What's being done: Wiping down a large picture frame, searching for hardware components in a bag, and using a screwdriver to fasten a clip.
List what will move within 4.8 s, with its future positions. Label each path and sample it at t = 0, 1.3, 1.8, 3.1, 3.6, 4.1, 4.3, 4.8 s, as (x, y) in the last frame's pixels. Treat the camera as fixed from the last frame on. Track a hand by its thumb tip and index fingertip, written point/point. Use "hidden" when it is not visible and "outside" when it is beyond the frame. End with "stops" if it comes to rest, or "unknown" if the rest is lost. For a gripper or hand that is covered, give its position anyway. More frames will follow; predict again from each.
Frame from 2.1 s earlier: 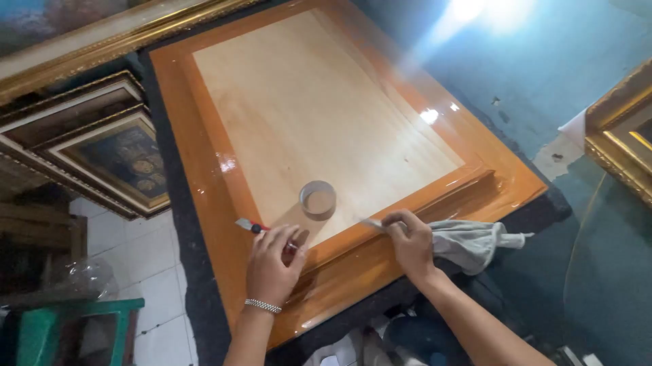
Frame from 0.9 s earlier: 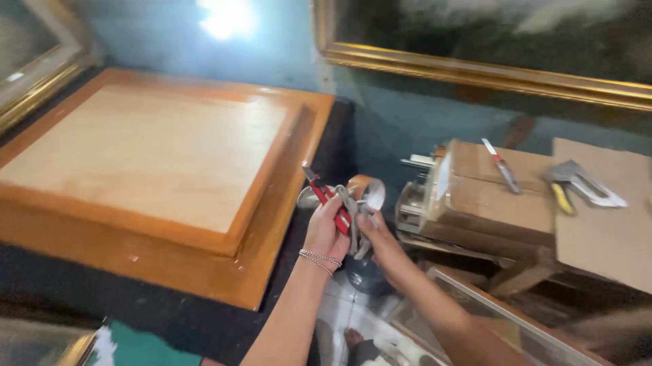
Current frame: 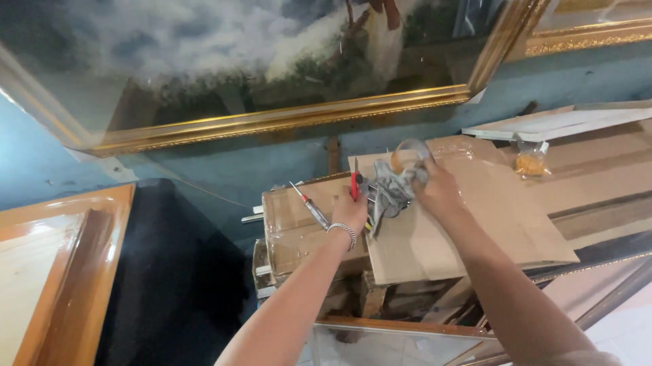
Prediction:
large wooden picture frame: (41, 285) (41, 285) (41, 285) (41, 285) outside outside outside outside
roll of brown tape: (410, 158) (423, 192) hidden hidden hidden hidden hidden hidden
red utility knife: (354, 186) (409, 203) hidden hidden hidden hidden hidden hidden
grey wiping cloth: (390, 191) (421, 221) hidden hidden hidden hidden hidden hidden
left hand: (363, 194)/(357, 196) (216, 289)/(208, 279) outside outside outside outside outside outside
right hand: (409, 180)/(413, 165) (245, 267)/(233, 257) outside outside outside outside outside outside

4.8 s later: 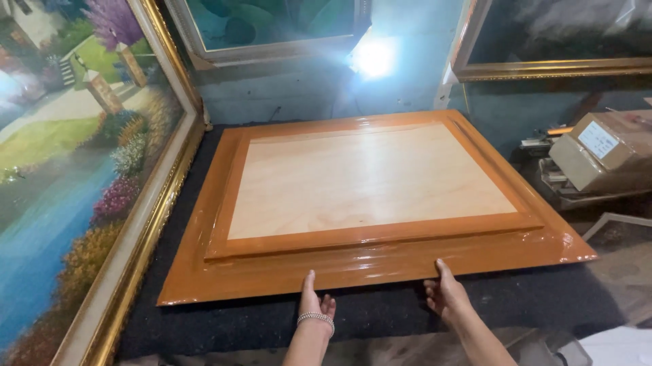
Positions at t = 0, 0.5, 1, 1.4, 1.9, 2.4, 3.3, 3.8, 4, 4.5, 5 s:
large wooden picture frame: (362, 188) (367, 168) (368, 73) (366, 41) (358, 32) (352, 26) (377, 45) (385, 155) (379, 184) (367, 198) (369, 199)
left hand: (310, 270)/(314, 282) (278, 230)/(275, 261) (251, 20)/(274, 48) outside outside outside outside/(250, 19) (285, 175)/(275, 197) (296, 245)/(287, 259) (302, 291)/(320, 314) (328, 260)/(332, 259)
right hand: (439, 261)/(434, 266) (481, 221)/(469, 236) (503, 10)/(474, 34) outside outside outside outside (479, 187)/(469, 188) (461, 236)/(457, 237) (442, 277)/(432, 296) (385, 263)/(383, 268)

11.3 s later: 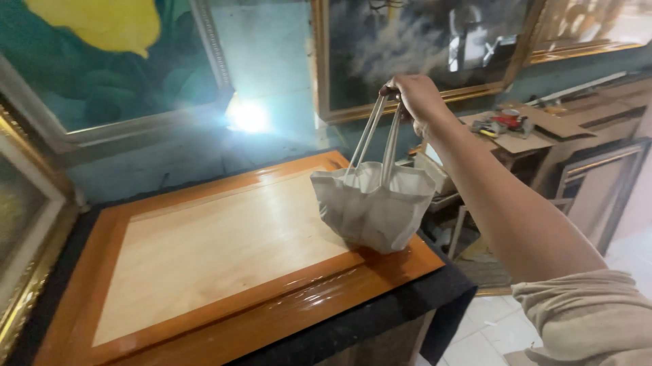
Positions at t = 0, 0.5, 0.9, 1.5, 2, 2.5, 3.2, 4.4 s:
light grey tote bag of hardware: (373, 206) (265, 230) (255, 234) (273, 233) (270, 247) (255, 242) (263, 257) (268, 261)
right hand: (388, 84)/(383, 91) (256, 118)/(262, 125) (282, 157)/(283, 168) (313, 183)/(312, 190) (287, 241)/(296, 229) (258, 255)/(256, 250) (266, 254)/(266, 257) (272, 249)/(276, 249)

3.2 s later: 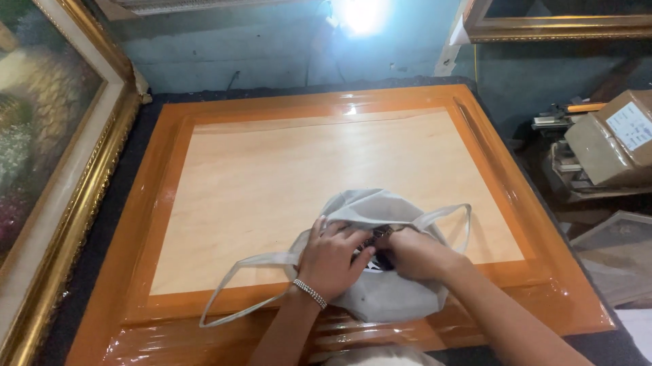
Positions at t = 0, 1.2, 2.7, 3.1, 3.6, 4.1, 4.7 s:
metal hanger clip: hidden hidden hidden hidden hidden (419, 198) (493, 223)
left hand: (372, 249)/(370, 234) (366, 253)/(366, 224) (365, 252)/(366, 248) (357, 244)/(358, 225) (356, 242)/(349, 240) (351, 243)/(356, 222) (356, 242)/(355, 224)
right hand: (379, 253)/(373, 250) (382, 238)/(385, 237) (385, 230)/(392, 232) (377, 223)/(372, 219) (368, 234)/(375, 230) (431, 201)/(424, 200) (520, 216)/(516, 213)

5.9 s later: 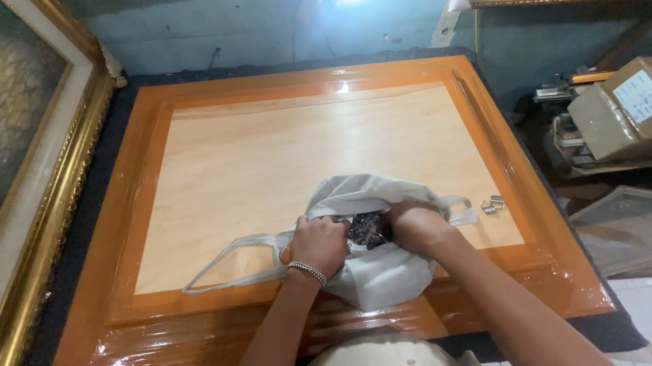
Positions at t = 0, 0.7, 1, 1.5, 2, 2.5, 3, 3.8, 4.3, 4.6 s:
small screw: hidden hidden hidden hidden (398, 203) (481, 187) (471, 187) stops
right hand: (392, 231)/(388, 232) (375, 227)/(366, 223) (372, 231)/(365, 223) (372, 224)/(375, 227) (404, 213)/(401, 203) (490, 190)/(487, 194) (491, 142)/(485, 142) (372, 225)/(373, 227) (371, 235)/(373, 229) (370, 235)/(374, 226)

